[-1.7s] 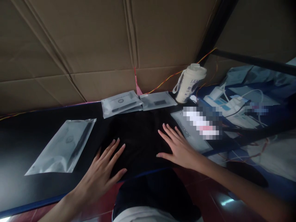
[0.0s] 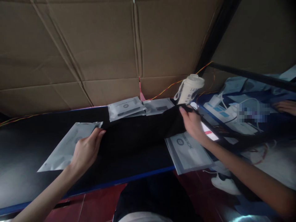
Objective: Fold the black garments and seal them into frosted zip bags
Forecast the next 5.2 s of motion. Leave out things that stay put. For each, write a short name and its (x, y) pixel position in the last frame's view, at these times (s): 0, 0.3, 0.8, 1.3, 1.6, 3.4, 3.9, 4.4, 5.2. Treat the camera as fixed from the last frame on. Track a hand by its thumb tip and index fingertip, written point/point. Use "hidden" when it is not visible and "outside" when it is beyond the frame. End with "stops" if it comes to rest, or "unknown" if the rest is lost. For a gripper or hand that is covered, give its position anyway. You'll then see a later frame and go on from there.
black garment: (141, 131) (137, 131) (137, 130) (137, 131) (137, 130) (136, 133) (138, 133) (148, 127) (154, 129)
left hand: (103, 133)/(104, 137) (110, 123)/(108, 128) (112, 123)/(107, 127) (114, 127)/(110, 131) (116, 125)/(113, 128) unknown
right hand: (180, 108)/(178, 109) (166, 114)/(169, 113) (169, 116)/(169, 116) (168, 117)/(168, 116) (168, 117)/(168, 115) (163, 125)/(159, 120) (164, 124)/(159, 120) (164, 124)/(160, 121) (164, 125)/(164, 123)

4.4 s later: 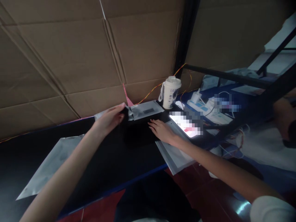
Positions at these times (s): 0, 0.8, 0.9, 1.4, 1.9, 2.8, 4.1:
black garment: (135, 133) (142, 133) (142, 133) (145, 133) (145, 132) (133, 140) (135, 145)
left hand: (125, 105)/(128, 109) (137, 133)/(138, 131) (136, 133)/(137, 131) (146, 135)/(146, 128) (147, 136)/(145, 127) (125, 123)/(125, 122) (130, 141)/(134, 137)
right hand: (151, 127)/(148, 124) (151, 128)/(151, 126) (151, 127)/(151, 126) (152, 129)/(152, 128) (161, 126)/(167, 127) (137, 143)/(132, 141) (140, 158)/(132, 156)

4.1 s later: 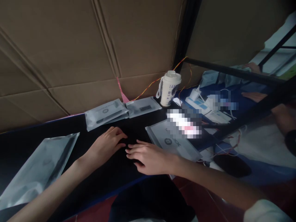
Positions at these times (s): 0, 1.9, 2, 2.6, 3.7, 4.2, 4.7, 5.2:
black garment: (129, 147) (152, 162) (151, 163) (149, 167) (156, 144) hidden hidden hidden
frosted zip bag: (171, 142) (146, 138) (145, 138) (145, 138) (157, 138) (155, 143) (149, 150) (150, 151)
left hand: (125, 142)/(129, 137) (137, 174)/(157, 160) (136, 176)/(158, 167) (130, 180)/(158, 168) (150, 157)/(156, 156) (149, 151)/(154, 151) (133, 139)/(126, 130) (127, 139)/(127, 134)
right hand: (135, 162)/(126, 158) (149, 148)/(141, 150) (148, 147)/(142, 151) (153, 144)/(144, 143) (143, 148)/(134, 145) (143, 139)/(139, 137) (138, 140)/(134, 142) (122, 129)/(121, 130)

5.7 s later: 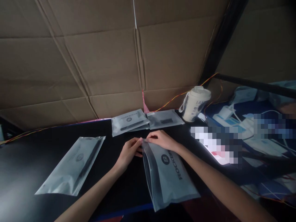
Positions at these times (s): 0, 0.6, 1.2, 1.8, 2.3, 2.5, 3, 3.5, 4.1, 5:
frosted zip bag: (169, 169) (168, 163) (171, 154) (154, 146) (154, 146) (159, 157) stops
left hand: (143, 138)/(144, 144) (148, 145)/(147, 152) (160, 181)/(155, 185) (151, 148)/(150, 144) (125, 129)/(132, 133) (125, 128)/(121, 120) (118, 129)/(126, 125) (157, 153)/(158, 143) (166, 163)/(159, 141) unknown
right hand: (145, 139)/(146, 143) (149, 133)/(150, 137) (155, 126)/(156, 129) (156, 121)/(159, 117) (166, 145)/(161, 141) (170, 149)/(166, 146) (168, 148)/(161, 143) (167, 147)/(158, 137) (159, 154)/(161, 139) (163, 153)/(167, 137)

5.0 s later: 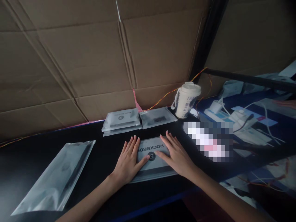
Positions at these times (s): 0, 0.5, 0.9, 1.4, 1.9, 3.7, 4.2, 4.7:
frosted zip bag: (152, 158) (152, 158) (152, 158) (152, 158) (151, 158) hidden (123, 115) (122, 114)
frosted zip bag: (60, 176) (60, 176) (60, 176) (60, 176) (60, 176) (60, 176) (60, 176) (53, 181)
right hand: (156, 153)/(161, 136) (157, 152)/(160, 135) (157, 152)/(161, 134) (156, 153)/(160, 134) (156, 153)/(160, 136) (159, 149)/(160, 140) (159, 150)/(160, 142) (159, 153)/(157, 145)

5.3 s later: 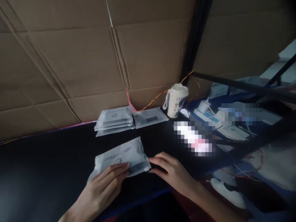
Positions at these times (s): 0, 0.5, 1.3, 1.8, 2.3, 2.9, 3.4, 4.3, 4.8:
frosted zip bag: (120, 161) (144, 147) (144, 149) (165, 159) (155, 164) (158, 166) (147, 157) (166, 149) (170, 150)
black garment: hidden hidden hidden hidden hidden hidden (141, 159) (134, 158) (135, 158)
left hand: (120, 181)/(129, 174) (142, 163)/(151, 160) (152, 168)/(156, 166) (130, 155)/(135, 153) (136, 146)/(138, 146) (141, 153)/(141, 152) (141, 152)/(141, 156) (134, 160)/(132, 146) (134, 157)/(135, 152)
right hand: (153, 169)/(147, 164) (168, 162)/(164, 164) (171, 166)/(172, 175) (191, 193)/(197, 206) (158, 163)/(160, 159) (163, 133)/(167, 139) (159, 130)/(161, 133) (150, 150)/(153, 136) (152, 154)/(154, 136)

